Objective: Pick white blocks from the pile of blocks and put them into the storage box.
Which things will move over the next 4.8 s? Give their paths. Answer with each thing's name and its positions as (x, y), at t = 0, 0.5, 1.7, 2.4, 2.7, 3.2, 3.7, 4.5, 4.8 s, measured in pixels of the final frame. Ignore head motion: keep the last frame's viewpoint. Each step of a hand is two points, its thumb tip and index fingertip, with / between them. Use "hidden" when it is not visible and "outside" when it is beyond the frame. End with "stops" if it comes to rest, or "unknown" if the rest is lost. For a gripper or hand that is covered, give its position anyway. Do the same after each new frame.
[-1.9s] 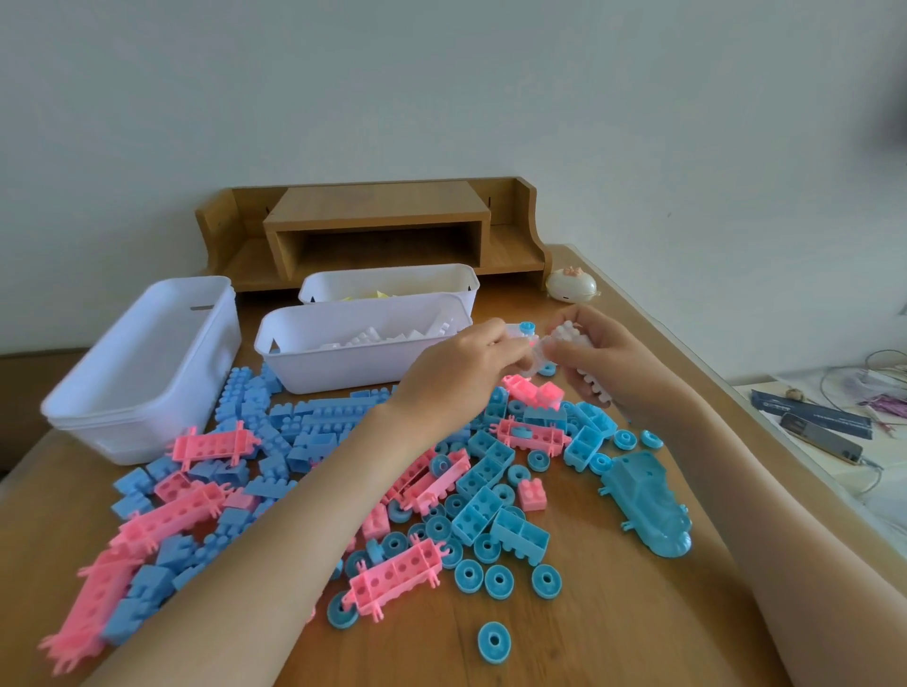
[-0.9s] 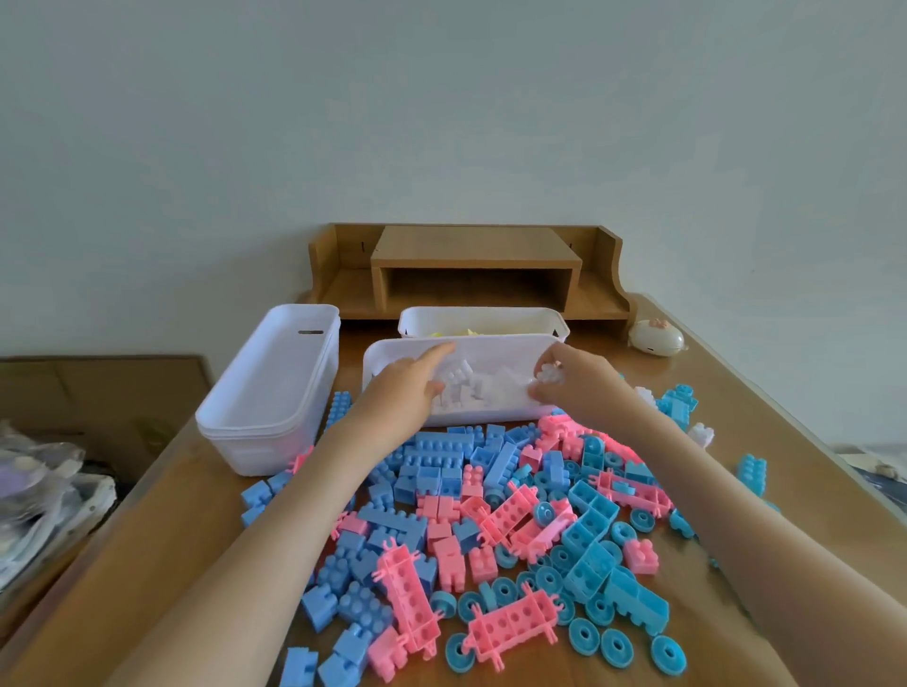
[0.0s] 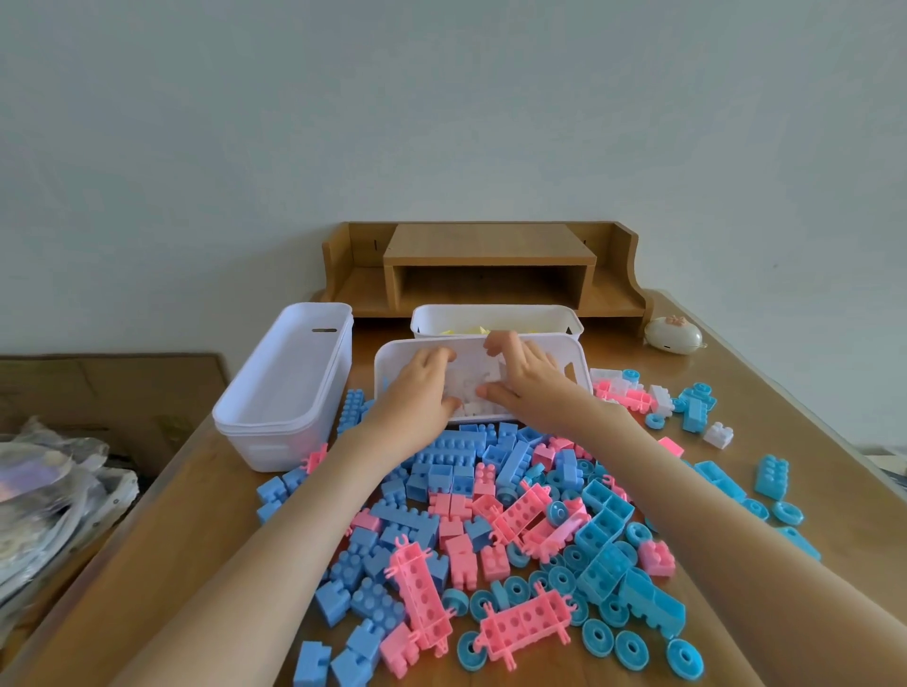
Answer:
small white blocks: (660, 399) (660, 399) (660, 399) (660, 399) (660, 399) (660, 399) (644, 385) (605, 353) (542, 340)
small white block: (719, 435) hidden hidden hidden hidden hidden hidden (640, 413) (626, 402)
left hand: (461, 391)/(456, 346) (474, 357)/(478, 345) (627, 397)/(614, 397) (620, 381)/(630, 370) (621, 382)/(628, 369) (619, 381)/(631, 360) (625, 378)/(634, 357) (623, 354)/(618, 342) (554, 338)/(547, 324)
right hand: (478, 380)/(481, 345) (598, 366)/(579, 347) (666, 413)/(647, 382) (673, 419)/(655, 382) (678, 402)/(681, 368) (677, 439)/(670, 400) (648, 426)/(626, 384) (637, 406)/(619, 392) (637, 415)/(602, 386)

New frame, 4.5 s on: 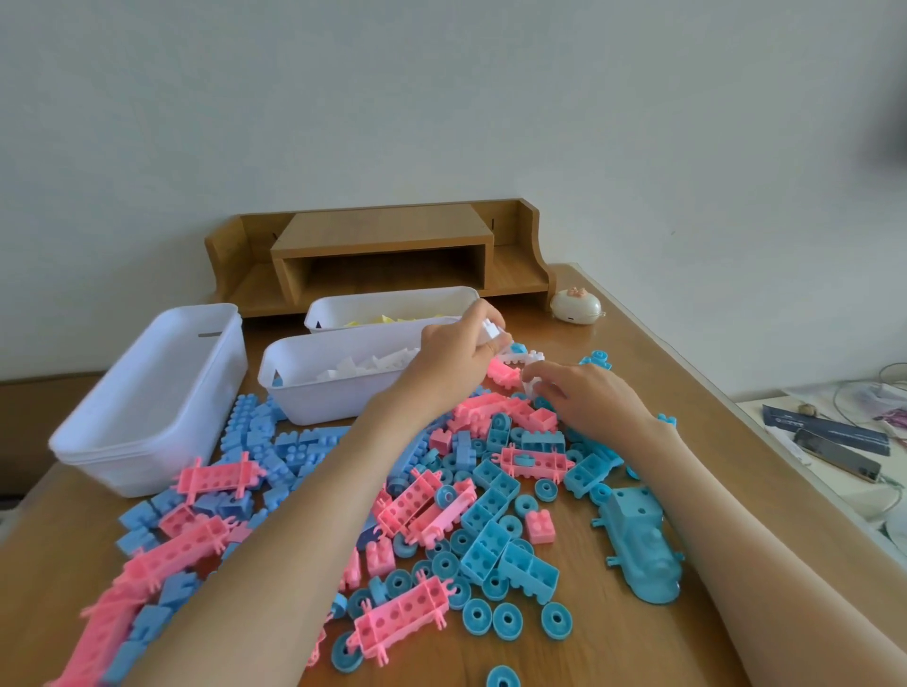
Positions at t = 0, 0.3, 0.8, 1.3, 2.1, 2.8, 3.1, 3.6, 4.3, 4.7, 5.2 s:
small white blocks: (489, 331) (424, 324) (356, 346) hidden hidden hidden hidden hidden hidden hidden hidden
small white block: (533, 387) (518, 378) hidden hidden hidden (505, 372) (505, 372) (505, 372) (505, 372) (499, 388) (405, 326)
left hand: (506, 331)/(504, 319) (439, 320)/(434, 307) (369, 343)/(371, 331) (353, 354)/(347, 337) (363, 386)/(349, 356) (379, 359)/(387, 345) (391, 346)/(401, 345) (407, 341)/(415, 342) (440, 359)/(449, 341) (397, 372)/(407, 347) (335, 381)/(330, 356)
right hand: (532, 380)/(518, 368) (533, 389)/(501, 364) (506, 357)/(492, 343) (429, 337)/(417, 310) (463, 343)/(458, 331) (502, 312)/(480, 294) (538, 361)/(523, 320) (514, 375)/(507, 353) (516, 366)/(499, 342) (516, 386)/(513, 373) (443, 324)/(445, 310)

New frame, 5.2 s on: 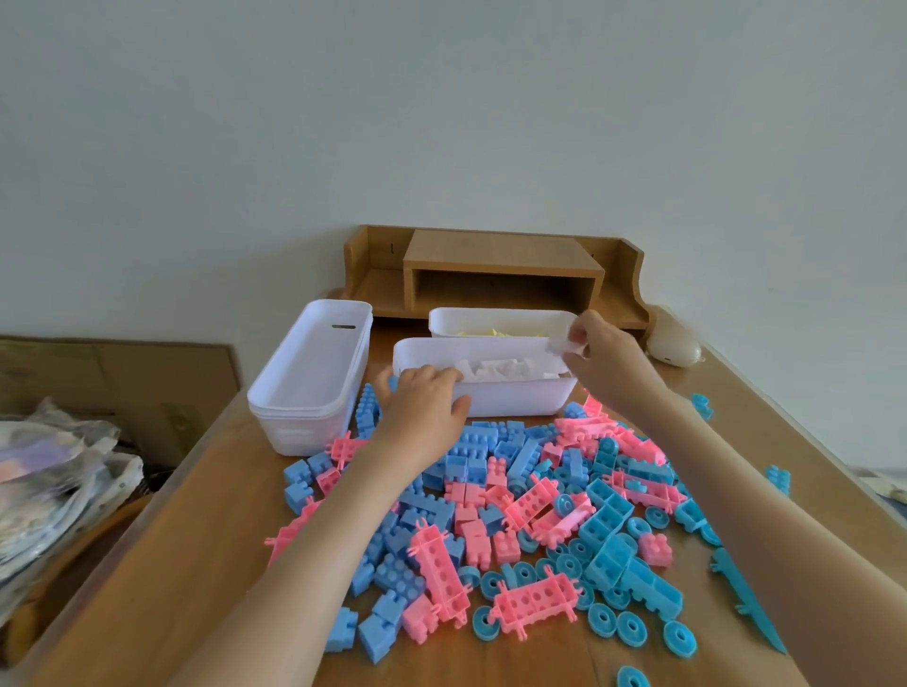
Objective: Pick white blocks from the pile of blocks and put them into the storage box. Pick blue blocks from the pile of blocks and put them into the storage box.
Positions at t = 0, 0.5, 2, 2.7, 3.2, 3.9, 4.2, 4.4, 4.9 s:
white storage box with white blocks: (486, 377) (483, 378) (456, 446) stops
white plastic storage box: (313, 360) (313, 360) (302, 360) (349, 308) (457, 312) (485, 356) (431, 355) (434, 354) (528, 338)
white plastic storage box: (309, 432) (309, 432) (309, 432) (309, 432) (309, 432) (309, 432) (292, 392) (269, 387) (274, 391)
left hand: (466, 383)/(459, 361) (454, 392)/(457, 401) (312, 390)/(305, 378) (327, 372)/(346, 362) (452, 360)/(461, 367) (359, 416)/(363, 365) (323, 414)/(320, 405) (288, 417)/(277, 393) (507, 346)/(498, 366)
right hand: (566, 347)/(569, 334) (510, 382)/(519, 352) (321, 426)/(304, 379) (361, 383)/(381, 347) (490, 360)/(497, 368) (524, 410)/(537, 400) (466, 402)/(481, 395) (464, 404)/(480, 396) (554, 398)/(570, 391)

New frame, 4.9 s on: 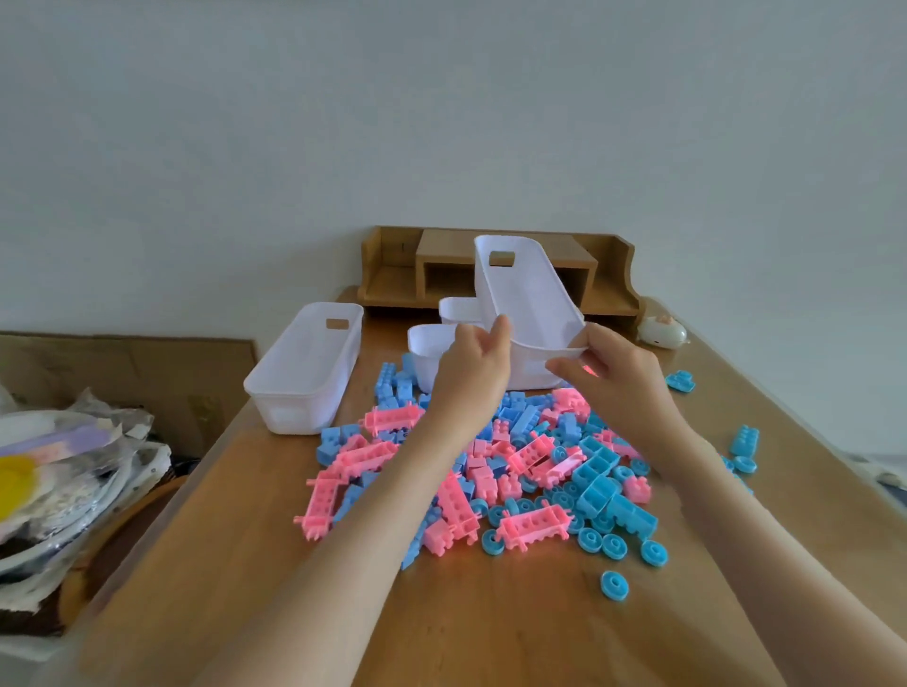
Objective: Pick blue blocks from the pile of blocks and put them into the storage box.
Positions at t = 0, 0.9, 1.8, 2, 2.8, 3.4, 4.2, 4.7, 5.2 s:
white plastic storage box: (527, 312) (812, 408) (747, 422) stops
handful of blue blocks: hidden hidden hidden hidden hidden (524, 435) (491, 451) (521, 427) (510, 438)
left hand: (509, 313)/(502, 333) (826, 425)/(802, 425) (678, 426)/(691, 424) (612, 489)/(605, 433) (518, 449)/(505, 422) (454, 405)/(463, 380) (460, 416)/(460, 402) (430, 401)/(443, 393) (437, 422)/(444, 409)
right hand: (549, 360)/(562, 353) (871, 436)/(879, 388) (808, 441)/(832, 395) (695, 424)/(681, 387) (536, 411)/(523, 404) (540, 419)/(522, 411) (488, 455)/(465, 430) (508, 437)/(506, 419) (499, 445)/(485, 409)

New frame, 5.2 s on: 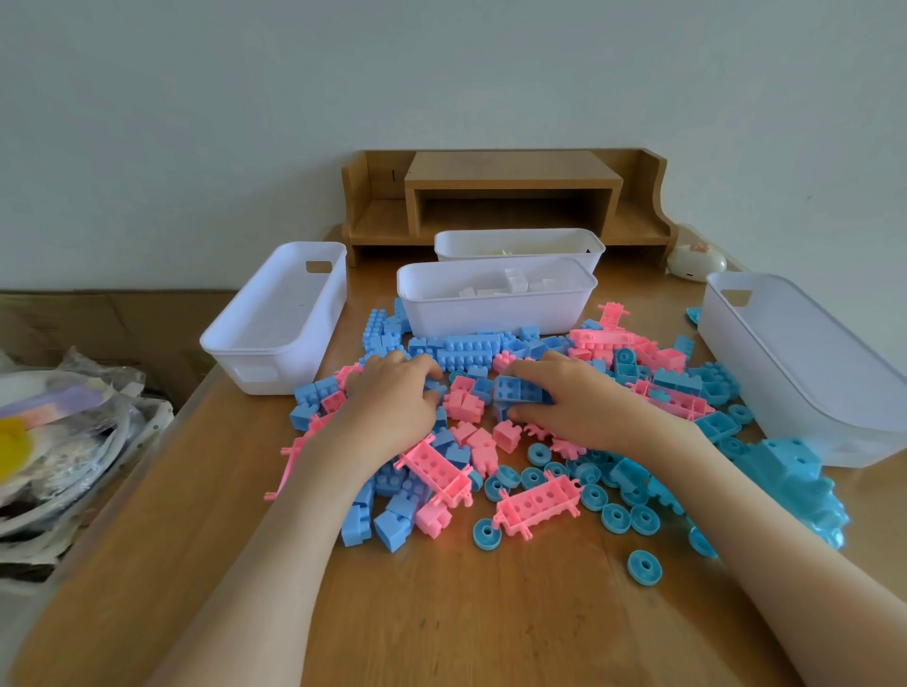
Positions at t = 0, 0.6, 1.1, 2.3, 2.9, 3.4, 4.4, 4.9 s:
handful of blue blocks: (517, 392) (508, 392) (508, 394) (501, 382) (509, 364) (720, 288) (863, 408) (863, 408)
small blue blocks: hidden hidden hidden hidden hidden (515, 344) (838, 283) hidden
left hand: (432, 377)/(440, 361) (438, 376)/(442, 363) (439, 355)/(449, 348) (485, 384)/(467, 378) (489, 391)/(486, 360) (556, 354)/(536, 332) (866, 280)/(830, 264) (813, 354)/(823, 320)
right hand: (505, 401)/(488, 360) (502, 405)/(481, 366) (498, 404)/(484, 376) (488, 393)/(490, 373) (496, 367)/(491, 362) (683, 294)/(699, 282) (876, 306)/(840, 308) (855, 327)/(832, 341)

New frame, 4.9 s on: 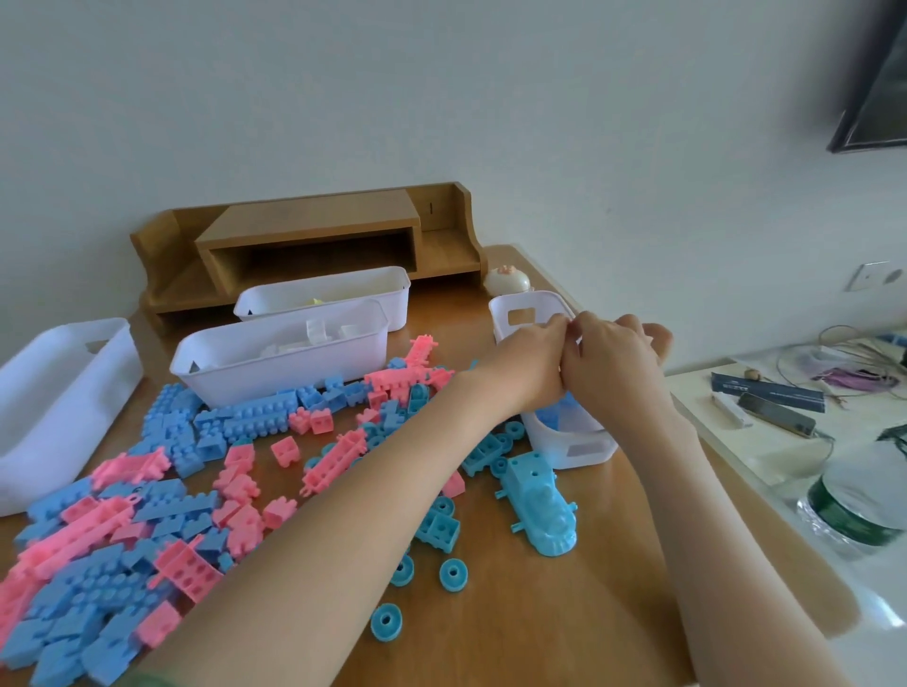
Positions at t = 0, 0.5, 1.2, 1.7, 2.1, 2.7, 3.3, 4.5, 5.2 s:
white plastic storage box: (556, 390) (556, 390) (556, 390) (556, 390) (550, 361) (564, 395) (552, 369) (482, 414) (482, 414)
left hand: (561, 365)/(569, 331) (412, 372)/(432, 362) (268, 457)/(289, 425) (271, 442)/(291, 423) (442, 393)/(460, 382) (511, 384)/(514, 407) (505, 367)/(499, 364) (163, 527)/(207, 497) (92, 524)/(126, 515)
right hand: (585, 336)/(577, 350) (500, 352)/(498, 342) (380, 435)/(370, 406) (448, 364)/(474, 323) (551, 403)/(541, 396) (600, 331)/(566, 322) (546, 429)/(528, 405) (230, 489)/(217, 478) (110, 611)/(108, 570)

